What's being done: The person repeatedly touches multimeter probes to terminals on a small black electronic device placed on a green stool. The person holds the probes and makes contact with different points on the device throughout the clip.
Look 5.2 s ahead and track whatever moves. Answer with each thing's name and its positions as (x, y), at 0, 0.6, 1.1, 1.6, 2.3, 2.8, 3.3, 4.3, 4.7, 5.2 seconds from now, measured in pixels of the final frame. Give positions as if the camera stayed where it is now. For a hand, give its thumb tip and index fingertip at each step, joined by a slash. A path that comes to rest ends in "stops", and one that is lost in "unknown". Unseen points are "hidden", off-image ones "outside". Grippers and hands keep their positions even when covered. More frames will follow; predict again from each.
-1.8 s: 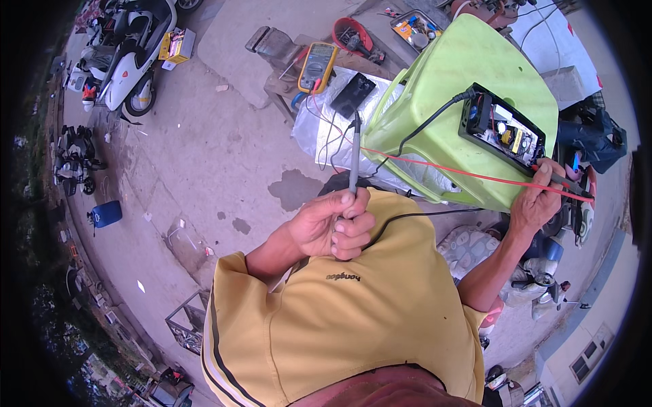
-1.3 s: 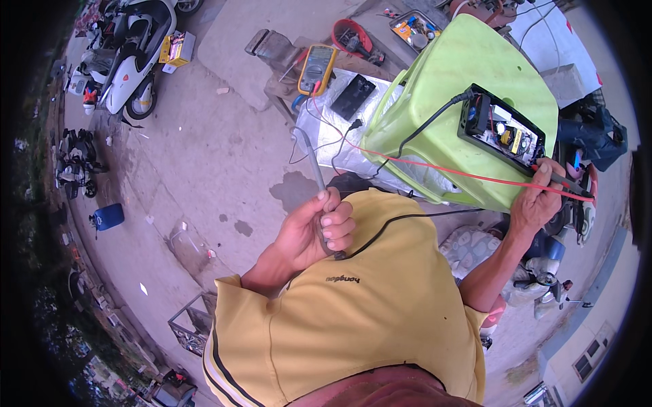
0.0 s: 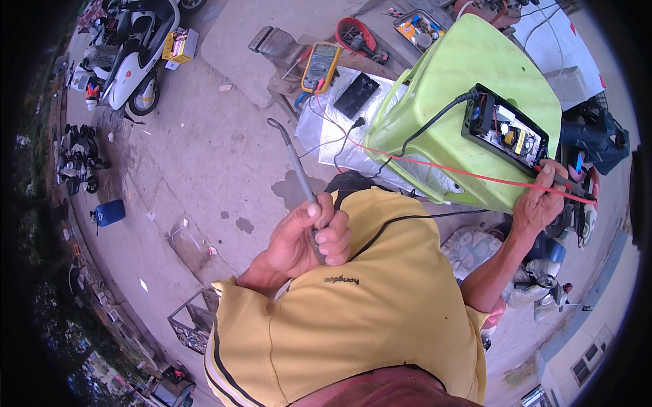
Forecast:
grey multimeter probe with black lead, held with black plug: (305, 183) (341, 202) (350, 201) (346, 201) (320, 125) (289, 95) (298, 101) (309, 108) (293, 93) (306, 89)
multimeter probe with red lead: (564, 182) (563, 182) (564, 182) (566, 184) (577, 230) (584, 233) (584, 235) (586, 235) (587, 239) (584, 227)
left hand: (315, 204)/(316, 226) (306, 264)/(291, 284) (313, 271)/(301, 286) (308, 270)/(297, 282) (294, 135)/(280, 165) (273, 96)/(267, 124) (280, 103)/(271, 128) (288, 113)/(278, 137) (279, 100)/(273, 124) (289, 97)/(279, 119)
right hand: (548, 165)/(545, 162) (549, 166)/(545, 163) (550, 166)/(545, 164) (551, 166)/(545, 164) (573, 219)/(567, 213) (578, 228)/(574, 222) (576, 221)/(572, 218) (577, 221)/(575, 219) (578, 227)/(575, 223) (577, 215)/(574, 210)

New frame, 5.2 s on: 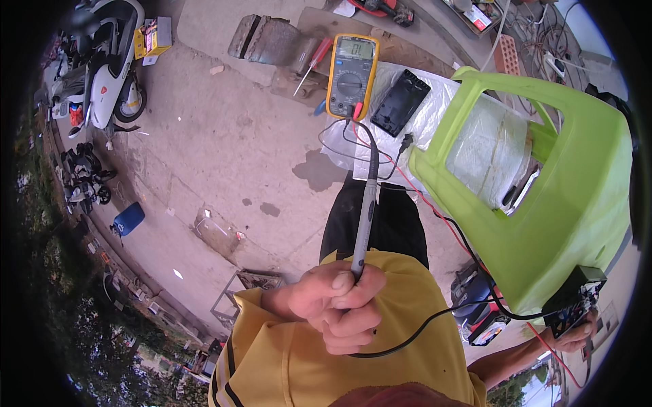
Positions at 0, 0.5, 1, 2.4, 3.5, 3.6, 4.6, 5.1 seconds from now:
grey multimeter probe with black lead, held with black plug: (365, 226) (347, 206) (337, 221) (381, 292) (404, 304) (404, 303) (385, 280) (307, 218)
multimeter probe with red lead: (589, 339) (596, 332) (596, 325) stops
left hand: (346, 272)/(337, 306) (344, 231)/(342, 264) (343, 237)/(345, 271) (382, 328)/(377, 341) (372, 331)/(354, 330) (371, 331)/(354, 329) (362, 300)/(349, 302) (329, 234)/(333, 247)
right hand: (589, 328)/(592, 313) (598, 321)/(598, 305) (598, 312)/(595, 298) (594, 305)/(591, 292) stops

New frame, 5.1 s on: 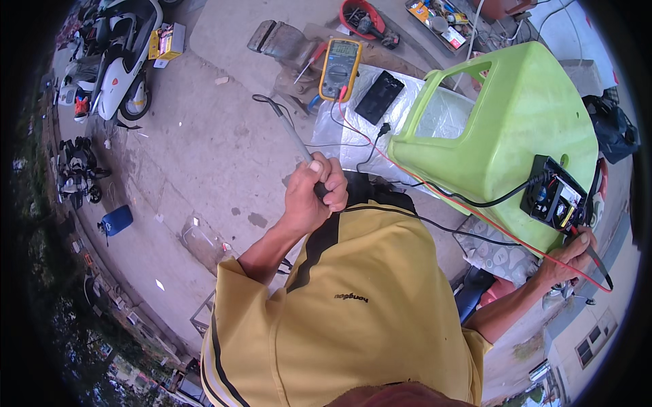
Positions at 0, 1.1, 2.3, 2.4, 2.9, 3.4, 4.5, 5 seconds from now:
grey multimeter probe with black lead, held with black plug: (301, 148) (370, 196) (371, 204) (369, 204) (349, 184) (346, 178) (345, 181) (340, 166)
left hand: (317, 160)/(320, 179) (362, 172)/(357, 166) (357, 228)/(341, 244) (355, 229)/(339, 245) (343, 214)/(332, 237) (333, 212)/(322, 236) (330, 215)/(315, 237) (329, 199)/(315, 222)

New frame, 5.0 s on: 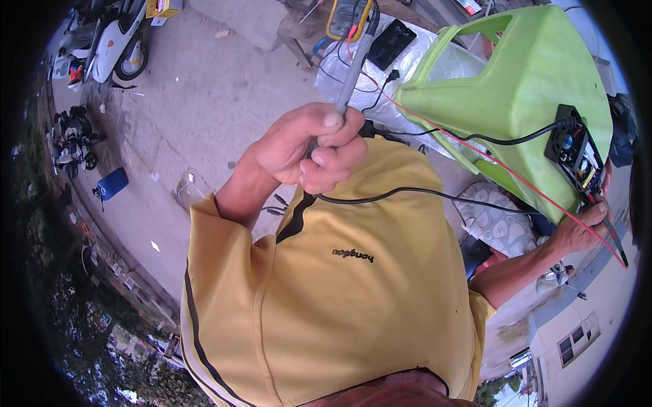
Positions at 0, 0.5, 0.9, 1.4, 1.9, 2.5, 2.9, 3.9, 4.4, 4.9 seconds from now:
grey multimeter probe with black lead, held with black plug: (351, 79) (348, 65) (352, 71) (359, 118) (363, 137) (358, 151) (271, 61) (388, 95) (424, 136) (426, 151)
left hand: (336, 116)/(318, 144) (339, 93)/(327, 123) (338, 106)/(322, 132) (331, 152)/(310, 164) (336, 163)/(313, 170) (336, 168)/(314, 176) (280, 76)/(282, 102) (391, 144)/(378, 177) (411, 176)/(386, 202) (416, 179)/(396, 192)

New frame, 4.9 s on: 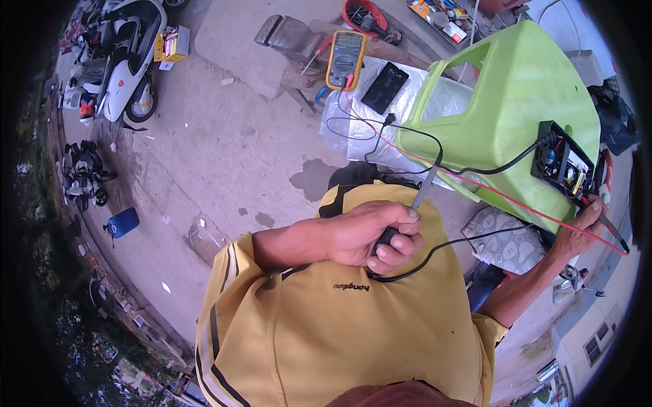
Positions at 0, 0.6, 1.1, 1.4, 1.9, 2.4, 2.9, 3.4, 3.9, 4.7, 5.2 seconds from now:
grey multimeter probe with black lead, held with black plug: (423, 190) (258, 139) (376, 168) (402, 189) (275, 114) (339, 132) (351, 165) (302, 91) (400, 49) (389, 132) (388, 164)
left hand: (416, 216)/(399, 231) (290, 138)/(301, 146) (359, 165)/(359, 157) (378, 182)/(376, 175) (303, 114)/(308, 130) (359, 151)/(351, 170) (361, 188)/(352, 201) (336, 87)/(342, 102) (424, 55)/(428, 63) (390, 157)/(374, 177) (375, 197)/(351, 205)

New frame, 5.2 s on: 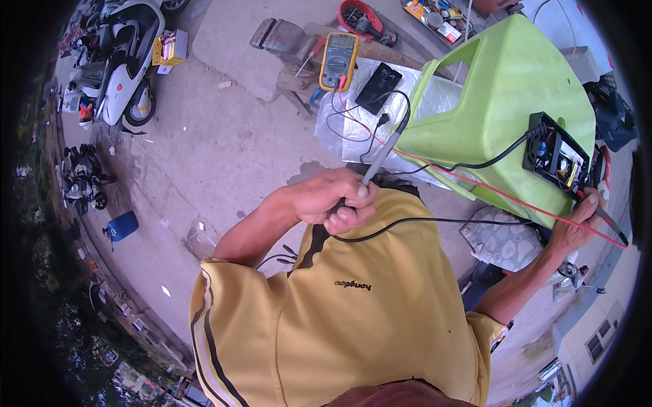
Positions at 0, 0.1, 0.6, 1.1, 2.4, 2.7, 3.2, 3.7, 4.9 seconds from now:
grey multimeter probe with black lead, held with black plug: (378, 162) (376, 164) (356, 174) (354, 175) (298, 74) (340, 92) (339, 112) (382, 152) (347, 130)
left hand: (365, 194)/(343, 203) (362, 198)/(339, 205) (344, 202)/(322, 213) (355, 218)/(340, 249) (337, 88)/(346, 115) (372, 110)/(370, 136) (411, 129)/(410, 139) (451, 173)/(448, 177) (423, 143)/(419, 152)
right hand: (593, 195)/(587, 189) (594, 195)/(588, 188) (594, 195)/(587, 189) (593, 194)/(586, 188) (592, 195)/(586, 187) (586, 184)/(585, 181) (585, 185)/(584, 182) (589, 188)/(583, 183) (590, 189)/(586, 183)

